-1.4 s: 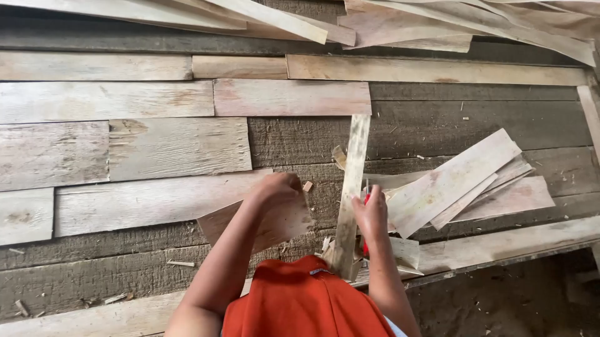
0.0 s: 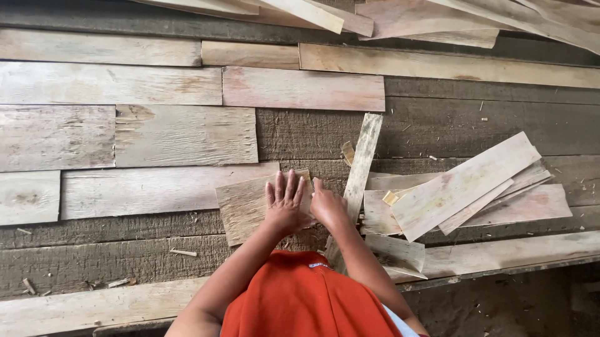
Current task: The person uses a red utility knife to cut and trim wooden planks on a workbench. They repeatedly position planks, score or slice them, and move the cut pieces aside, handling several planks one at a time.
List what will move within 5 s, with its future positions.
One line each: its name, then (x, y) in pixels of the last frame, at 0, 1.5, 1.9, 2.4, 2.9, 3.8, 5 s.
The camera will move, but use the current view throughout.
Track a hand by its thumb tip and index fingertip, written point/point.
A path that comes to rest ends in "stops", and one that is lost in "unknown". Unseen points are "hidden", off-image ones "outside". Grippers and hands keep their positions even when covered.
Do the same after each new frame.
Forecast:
right hand: (314, 198)/(316, 188) (321, 194)/(325, 188) (316, 203)/(318, 195) (322, 229)/(326, 219) (330, 240)/(331, 223) (316, 215)/(322, 204) (320, 229)/(325, 217)

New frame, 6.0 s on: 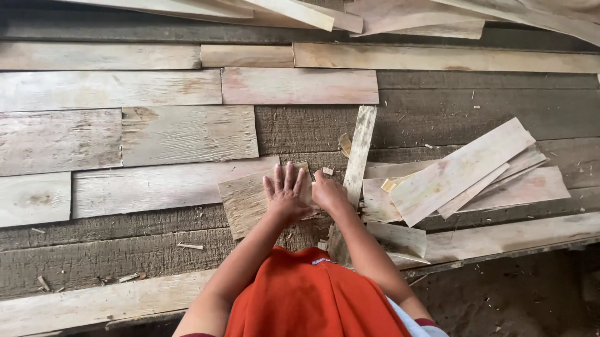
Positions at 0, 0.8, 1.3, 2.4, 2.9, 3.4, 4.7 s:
red utility knife: hidden hidden (338, 222) (350, 233) (339, 236) (281, 238) outside
short wide veneer piece: (265, 199) (267, 200) (266, 196) (295, 191) (275, 217) (214, 207) outside
left hand: (313, 213)/(303, 170) (315, 213)/(303, 170) (305, 198)/(304, 160) (253, 183)/(237, 157) (237, 218)/(234, 219) (198, 227)/(201, 212) outside
right hand: (314, 187)/(316, 181) (329, 225)/(329, 210) (324, 215)/(333, 212) (335, 214)/(344, 209) (319, 223)/(328, 215) (263, 219)/(274, 215) outside

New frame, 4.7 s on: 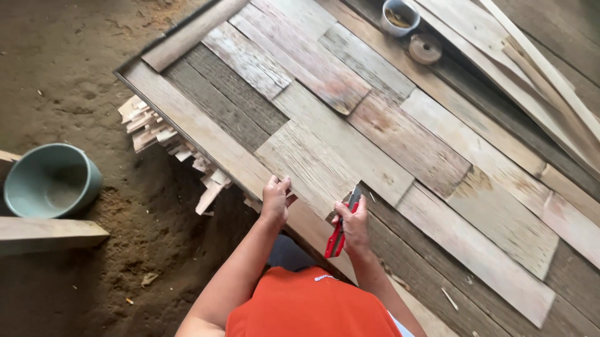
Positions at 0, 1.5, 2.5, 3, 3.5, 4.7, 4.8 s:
red utility knife: (342, 224) (233, 122) hidden hidden (244, 98) (241, 94) (243, 89)
short wide veneer piece: (307, 168) (202, 77) (202, 76) (203, 77) (205, 80) stops
left hand: (288, 180)/(285, 174) (215, 91)/(209, 79) (222, 77)/(223, 62) (226, 77)/(227, 60) (227, 77)/(226, 59) (227, 79)/(217, 60) (228, 79)/(217, 60)
right hand: (336, 202)/(348, 194) (226, 105)/(240, 98) (217, 98)/(235, 79) (217, 99)/(233, 79) (236, 100)/(246, 103) (239, 99)/(245, 100) (240, 92)/(248, 94)

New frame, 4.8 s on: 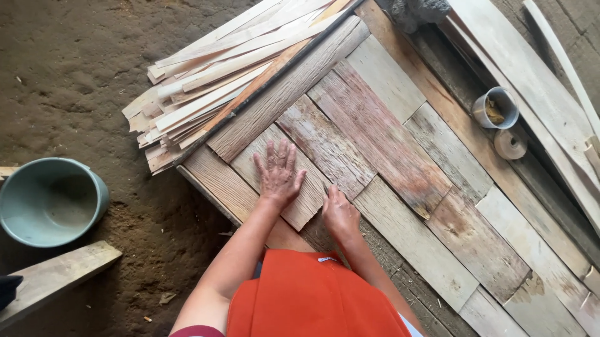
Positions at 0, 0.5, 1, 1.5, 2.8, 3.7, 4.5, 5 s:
red utility knife: (326, 191) hidden hidden hidden (373, 207) (438, 278) (454, 274) (448, 272)
left hand: (306, 172)/(293, 146) (322, 149)/(320, 128) (322, 149)/(319, 128) (322, 149)/(320, 129) (362, 209)/(370, 190) (427, 273)/(431, 257) (445, 270)/(443, 266) (435, 262)/(434, 263)
right hand: (325, 199)/(329, 195) (334, 171)/(351, 157) (332, 168)/(345, 157) (331, 169)/(345, 157) (369, 214)/(377, 202) (435, 282)/(437, 274) (448, 278)/(451, 271) (444, 274)/(446, 272)

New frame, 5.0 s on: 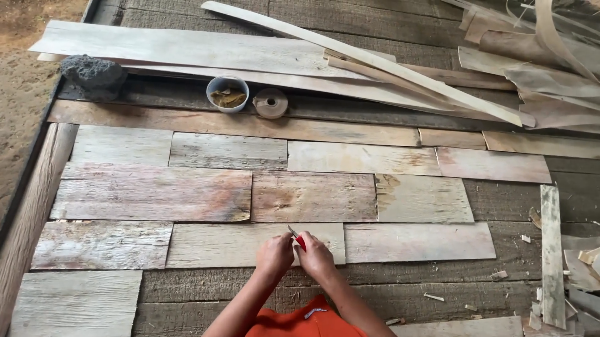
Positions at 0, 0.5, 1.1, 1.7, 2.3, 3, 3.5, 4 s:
red utility knife: (299, 241) (300, 241) (305, 247) (333, 278) (364, 300) (482, 290) (547, 297) outside
left hand: (287, 242)/(290, 242) (284, 242)/(283, 242) (292, 255)/(288, 250) (315, 288)/(313, 281) (350, 305)/(349, 296) (496, 316)/(502, 300) (539, 316)/(546, 301) outside
right hand: (295, 246)/(299, 242) (298, 249)/(299, 240) (302, 254)/(303, 246) (332, 288)/(332, 275) (361, 308)/(362, 297) (480, 294)/(480, 289) (539, 297)/(546, 292) outside

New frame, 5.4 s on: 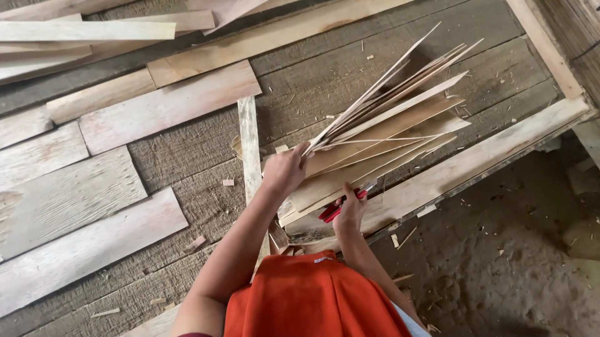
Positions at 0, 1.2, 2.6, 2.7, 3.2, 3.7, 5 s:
red utility knife: (343, 203) (365, 195) (364, 186) (368, 185) (371, 186) (332, 187) (8, 298)
narrow speckled wood strip: (252, 168) (252, 168) (252, 168) (252, 168) (252, 164) (249, 162) (114, 271)
bunch of pale veneer sheets: (380, 117) (387, 117) (393, 130) (398, 131) (397, 133) (389, 123) (389, 123)
left hand: (309, 160)/(309, 148) (309, 158)/(310, 148) (285, 172)/(279, 155) (292, 169)/(289, 155) (265, 187)/(250, 171) (265, 177)/(266, 179) outside
right hand: (344, 183)/(351, 191) (362, 182)/(375, 184) (360, 166)/(373, 167) (365, 163)/(378, 165) (363, 168)/(377, 166) (315, 185)/(320, 182) outside

